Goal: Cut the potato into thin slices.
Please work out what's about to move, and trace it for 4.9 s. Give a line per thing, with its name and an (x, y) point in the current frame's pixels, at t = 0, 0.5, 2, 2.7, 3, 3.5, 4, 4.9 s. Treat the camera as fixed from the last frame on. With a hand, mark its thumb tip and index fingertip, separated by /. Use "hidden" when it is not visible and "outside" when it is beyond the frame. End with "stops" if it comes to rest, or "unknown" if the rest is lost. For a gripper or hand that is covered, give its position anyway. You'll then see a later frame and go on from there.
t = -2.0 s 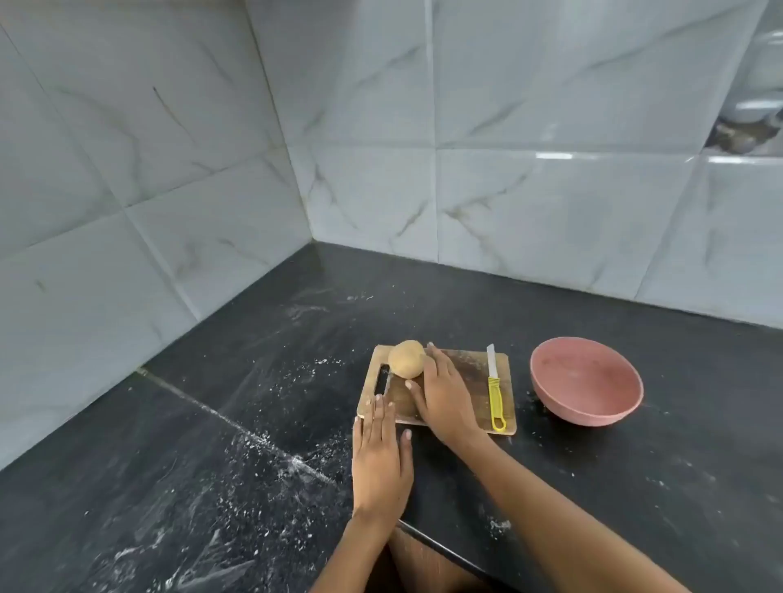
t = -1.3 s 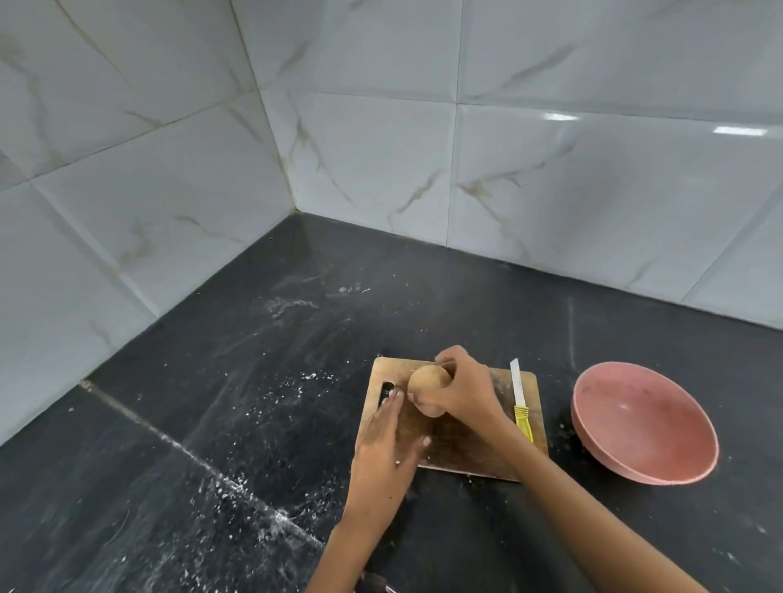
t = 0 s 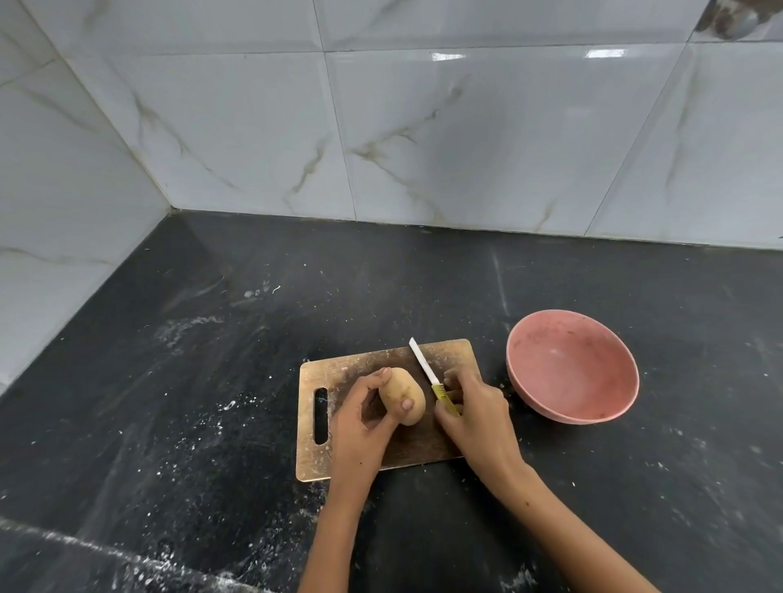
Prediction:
yellow-handled knife: (438, 389) (438, 387) (436, 401) (440, 402) (444, 408) (433, 399) (436, 401) (441, 416)
left hand: (411, 402)/(394, 376) (402, 400)/(386, 369) (410, 388)/(388, 364) stops
right hand: (442, 396)/(442, 374) (437, 389)/(430, 383) (425, 409)/(428, 426) (430, 406)/(436, 426) (434, 412)/(435, 434) (425, 404)/(429, 420) (429, 413)/(434, 421) (436, 435)/(439, 434)

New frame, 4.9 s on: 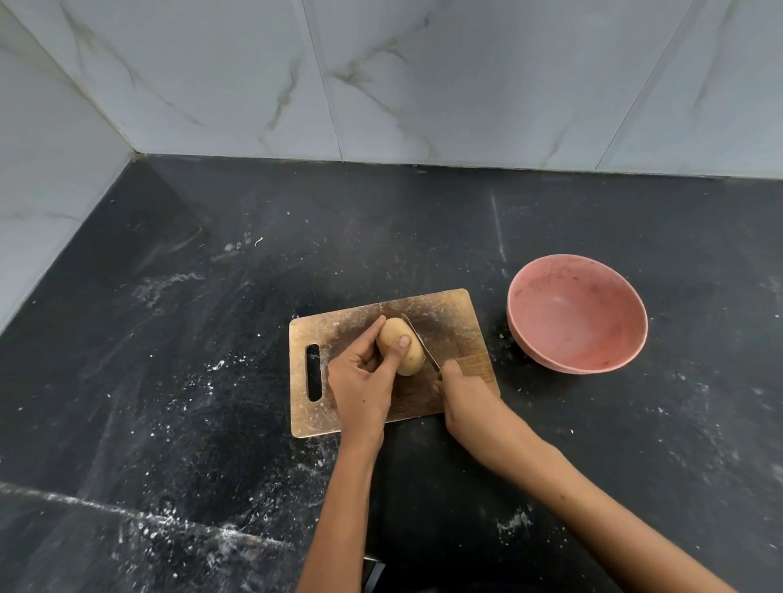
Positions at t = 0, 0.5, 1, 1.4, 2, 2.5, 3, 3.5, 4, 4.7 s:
yellow-handled knife: (438, 369) (428, 354) (435, 367) (436, 367) (432, 358) (434, 359) (431, 357) (434, 362) (433, 362) (464, 351)
potato end slice: hidden hidden hidden hidden hidden hidden hidden (423, 330) (422, 329) (444, 336)
right hand: (432, 389)/(436, 388) (429, 375)/(427, 370) (435, 389)/(436, 383) (438, 393)/(435, 382) (431, 383)/(431, 370) (430, 380)/(430, 370) (425, 374)/(427, 373) (430, 378)/(434, 387) (429, 373)/(432, 383) (454, 355)/(458, 375)

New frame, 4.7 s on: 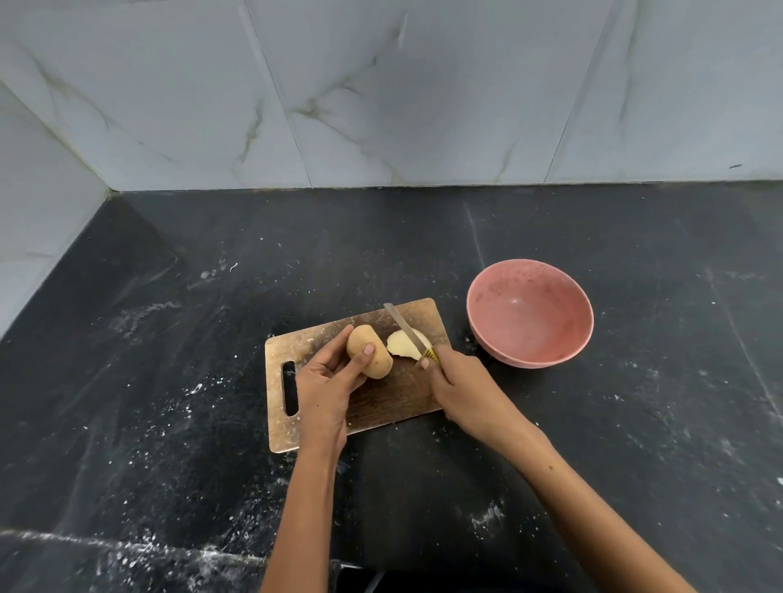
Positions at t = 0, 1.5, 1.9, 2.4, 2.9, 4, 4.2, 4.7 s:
yellow-handled knife: (427, 353) (395, 350) (399, 354) (401, 353) (399, 352) (398, 356) (405, 371) (396, 349)
right hand: (419, 358)/(423, 376) (389, 357)/(393, 369) (392, 361)/(397, 376) (396, 370)/(400, 369) (393, 373)/(397, 364) (400, 387)/(398, 363) (410, 404)/(407, 386) (398, 376)/(397, 353)

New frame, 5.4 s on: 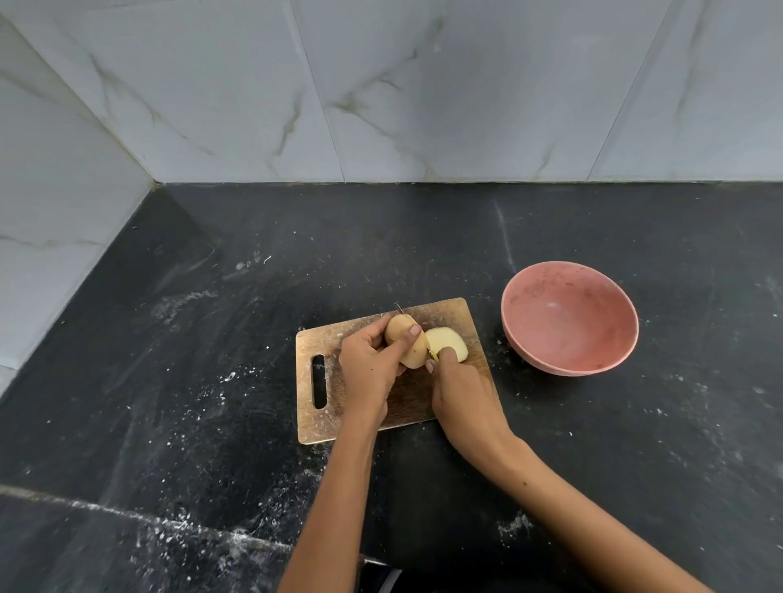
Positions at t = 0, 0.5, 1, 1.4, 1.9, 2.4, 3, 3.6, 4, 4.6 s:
yellow-handled knife: (431, 356) (439, 360) (434, 357) (430, 358) (429, 360) (439, 379) (430, 366) (426, 362) (442, 381) (460, 372)
oval potato slice: hidden hidden hidden hidden hidden hidden (424, 340) (417, 333) (424, 332) (443, 330)
left hand: (415, 330)/(398, 314) (422, 325)/(400, 313) (418, 327)/(401, 314) (416, 329)/(402, 316) (415, 331)/(401, 315) (413, 330)/(397, 316) (415, 330)/(398, 316) (411, 333)/(394, 318) (407, 335)/(394, 319) (419, 346)/(398, 314)
right hand: (431, 364)/(436, 368) (437, 378)/(439, 391) (430, 370)/(433, 373) (433, 377)/(431, 376) (432, 382)/(430, 381) (438, 401)/(437, 398) (429, 384)/(431, 387) (422, 379)/(424, 379) (435, 395)/(436, 409) (451, 378)/(458, 404)

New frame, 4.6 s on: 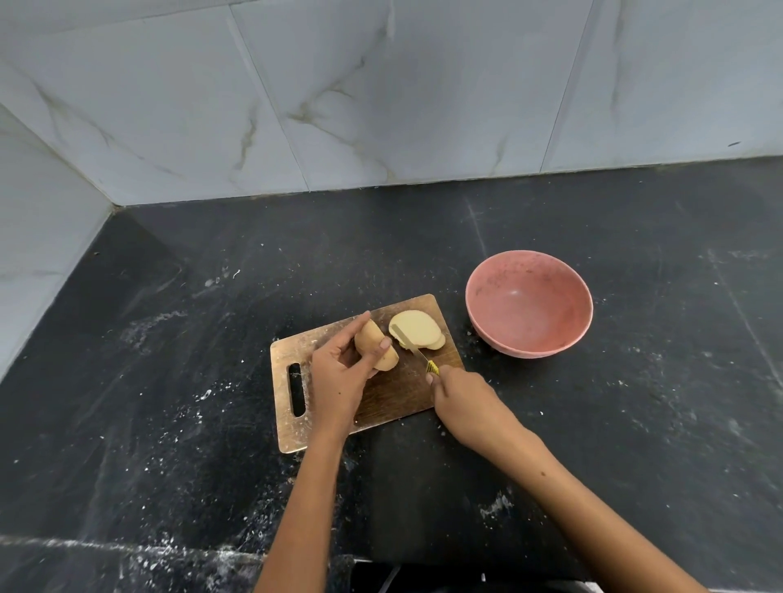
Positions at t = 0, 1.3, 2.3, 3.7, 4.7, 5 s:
yellow-handled knife: (431, 364) (391, 331) (399, 351) (395, 353) (402, 365) (393, 347)
left hand: (389, 343)/(368, 315) (390, 367)/(360, 314) (370, 346)/(351, 327) (372, 340)/(351, 324) stops
right hand: (423, 371)/(431, 396) (378, 338)/(384, 339) (392, 356)/(393, 363) (387, 363)/(391, 373) (396, 383)/(401, 384) (394, 372)/(393, 361)

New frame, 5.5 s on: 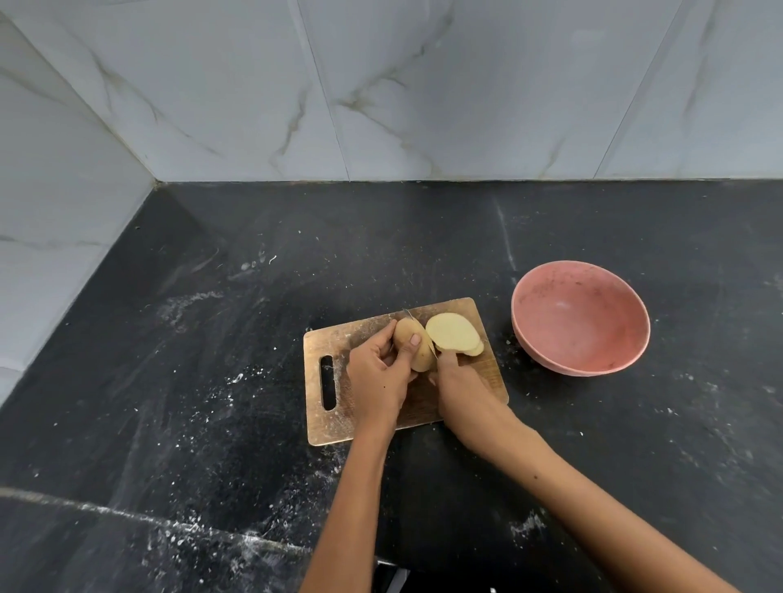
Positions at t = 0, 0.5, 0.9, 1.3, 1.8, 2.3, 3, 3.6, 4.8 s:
yellow-handled knife: (437, 355) (442, 371) (440, 374) (437, 366) (440, 370) (431, 361) (439, 360) (451, 378) (442, 372)
left hand: (413, 340)/(397, 320) (417, 339)/(396, 319) (413, 340)/(394, 320) (415, 338)/(396, 318) (415, 338)/(396, 319) (410, 338)/(393, 320) (426, 332)/(412, 315) (429, 328)/(408, 312) (422, 332)/(403, 316)
right hand: (437, 385)/(434, 375) (440, 393)/(440, 387) (434, 390)/(437, 388) (428, 380)/(433, 382) (428, 377)/(435, 383) (424, 372)/(428, 372) (437, 370)/(440, 373) (454, 395)/(457, 402) (442, 383)/(443, 389)

